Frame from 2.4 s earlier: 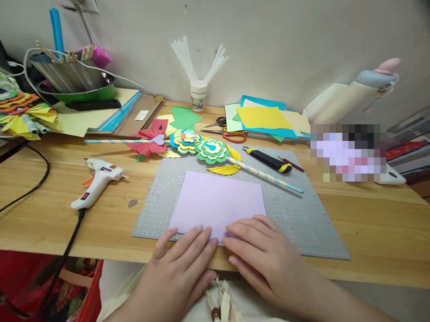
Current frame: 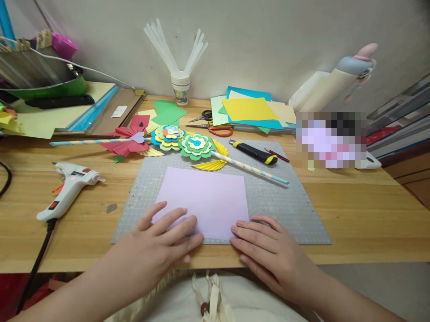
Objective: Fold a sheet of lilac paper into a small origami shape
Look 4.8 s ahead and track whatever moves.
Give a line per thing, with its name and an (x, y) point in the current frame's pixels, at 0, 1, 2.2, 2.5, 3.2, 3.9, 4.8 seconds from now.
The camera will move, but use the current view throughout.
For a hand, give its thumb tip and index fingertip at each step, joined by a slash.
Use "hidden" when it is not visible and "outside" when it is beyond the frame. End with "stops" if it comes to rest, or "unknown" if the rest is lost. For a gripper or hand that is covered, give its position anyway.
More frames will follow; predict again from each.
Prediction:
lilac paper sheet: (202, 203) (197, 203) (202, 203) (202, 203) (205, 209) (207, 212) (199, 239)
left hand: (193, 256)/(203, 239) (128, 259)/(142, 249) (178, 242)/(194, 242) (179, 242)/(193, 240) (137, 201)/(148, 190) (142, 221)/(132, 185) (87, 284)/(124, 285)
right hand: (243, 255)/(230, 245) (234, 253)/(221, 239) (270, 252)/(252, 245) (272, 253)/(260, 245) (269, 192)/(261, 186) (240, 230)/(234, 227) (270, 201)/(268, 188)

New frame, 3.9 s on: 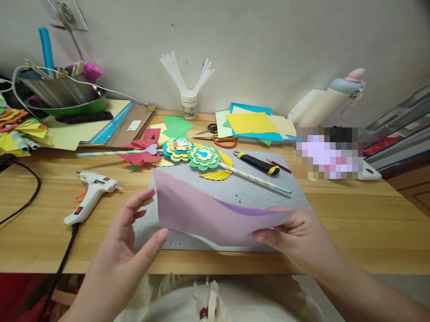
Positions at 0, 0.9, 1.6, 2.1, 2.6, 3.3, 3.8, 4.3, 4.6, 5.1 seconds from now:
lilac paper sheet: (218, 217) (212, 241) (202, 241) (199, 245) (203, 204) (205, 191) (211, 220) (232, 234) (226, 269) (199, 214)
left hand: (163, 223)/(153, 192) (123, 276)/(152, 278) (156, 246)/(175, 230) (204, 290)/(208, 237) (122, 208)/(141, 196) (164, 190)/(171, 187) (168, 202)/(169, 196) (158, 181)/(165, 174) (193, 192)/(197, 180) (186, 192)/(189, 189)
right hand: (248, 234)/(243, 231) (274, 209)/(272, 197) (261, 263)/(252, 223) (267, 273)/(244, 239) (268, 215)/(246, 176) (246, 194)/(235, 180) (244, 192)/(237, 187) (246, 196)/(244, 187) (244, 202)/(241, 201) (258, 176)/(220, 185)

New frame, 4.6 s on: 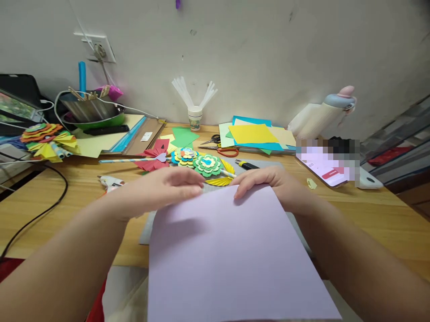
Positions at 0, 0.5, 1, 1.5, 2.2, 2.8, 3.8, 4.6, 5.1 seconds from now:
lilac paper sheet: (225, 255) (203, 213) (221, 222) (209, 216) (200, 211) (201, 210) stops
left hand: (198, 191)/(202, 182) (192, 193)/(195, 192) (179, 208)/(181, 207) (190, 250)/(203, 243) (198, 247)/(205, 229) (200, 257)/(206, 242) (200, 255)/(200, 241) (203, 264)/(204, 241) (168, 262)/(169, 238)
right hand: (241, 200)/(238, 200) (254, 179)/(222, 188) (229, 203)/(218, 183) (211, 193)/(193, 184) (218, 257)/(205, 237) (218, 264)/(210, 236) (234, 271)/(225, 247) (258, 271)/(246, 251) (258, 271)/(246, 252)

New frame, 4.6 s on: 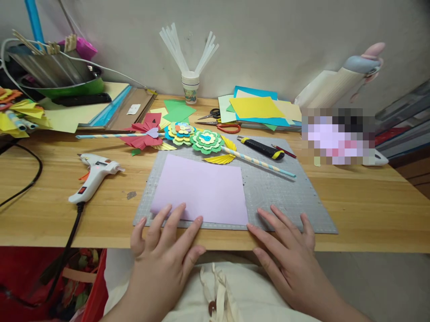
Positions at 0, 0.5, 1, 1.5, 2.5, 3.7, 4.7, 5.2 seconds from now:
lilac paper sheet: (200, 191) (202, 192) (201, 193) (199, 192) (203, 192) (201, 194) (217, 225) (220, 228)
left hand: (204, 244)/(203, 221) (165, 242)/(165, 218) (161, 243)/(160, 219) (183, 243)/(186, 223) (188, 241)/(191, 223) (131, 231)/(148, 223) (176, 207)/(169, 219) (174, 221)/(160, 237)
right hand: (260, 247)/(248, 229) (260, 247)/(248, 229) (248, 243)/(239, 225) (202, 251)/(194, 227) (269, 246)/(259, 231) (249, 244)/(235, 226) (249, 201)/(239, 196) (260, 194)/(252, 197)

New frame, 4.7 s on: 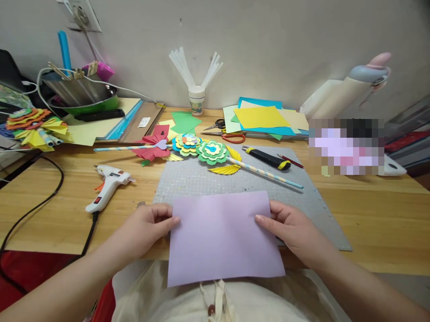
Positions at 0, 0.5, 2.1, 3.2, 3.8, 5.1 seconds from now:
lilac paper sheet: (223, 237) (226, 241) (194, 235) (198, 237) (200, 225) (212, 215)
left hand: (184, 218)/(176, 229) (182, 233)/(169, 248) (111, 245)/(93, 222) (188, 194)/(196, 182) (178, 193)/(175, 167) unknown
right hand: (255, 214)/(245, 208) (265, 207)/(258, 209) (240, 193)/(236, 183) (244, 186)/(238, 177) (252, 180)/(249, 159) (267, 166)/(258, 170)

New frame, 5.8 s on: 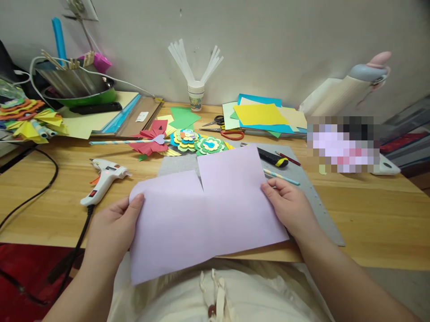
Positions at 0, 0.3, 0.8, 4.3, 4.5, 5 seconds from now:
lilac paper sheet: (206, 213) (210, 215) (212, 215) (207, 215) (226, 227) (225, 210)
left hand: (144, 195)/(143, 200) (143, 195)/(141, 201) (141, 196)/(140, 202) (148, 226)/(132, 191) (166, 229)/(186, 224) (192, 223)/(206, 217)
right hand: (260, 184)/(262, 192) (268, 183)/(267, 190) (270, 183)/(268, 190) (240, 186)/(234, 178) (244, 184)/(235, 179) (236, 254)/(218, 219)

